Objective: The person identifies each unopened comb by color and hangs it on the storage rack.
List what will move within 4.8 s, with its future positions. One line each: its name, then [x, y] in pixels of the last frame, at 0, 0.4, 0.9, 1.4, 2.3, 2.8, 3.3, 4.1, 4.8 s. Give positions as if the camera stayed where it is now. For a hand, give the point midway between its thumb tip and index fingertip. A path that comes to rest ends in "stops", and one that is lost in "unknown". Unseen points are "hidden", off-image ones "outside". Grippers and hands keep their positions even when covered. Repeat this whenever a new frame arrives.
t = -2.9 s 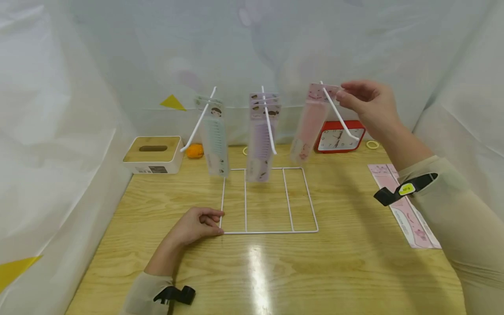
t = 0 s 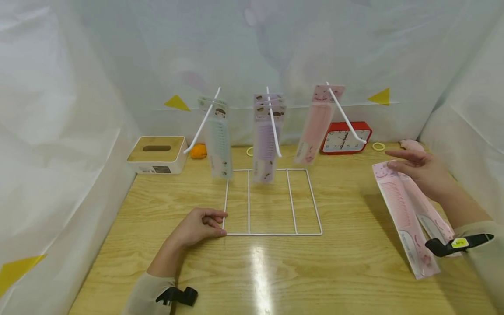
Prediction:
pink packaged comb: [405, 219] [405, 216] [389, 209] [366, 199] [346, 182] [329, 146] [325, 137] [322, 133] [322, 133]
right hand: [391, 161] [405, 164] [406, 172] [392, 154] [370, 133] [349, 102] [348, 97] [382, 146] [398, 174]

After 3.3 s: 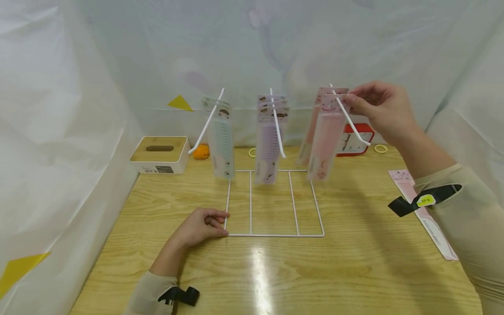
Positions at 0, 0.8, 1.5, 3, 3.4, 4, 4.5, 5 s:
pink packaged comb: [423, 214] [423, 214] [424, 212] [421, 220] [408, 218] [382, 192] [363, 183] [355, 180]
right hand: [351, 98] [384, 148] [400, 175] [408, 165] [407, 162] [407, 159] [388, 146] [368, 134]

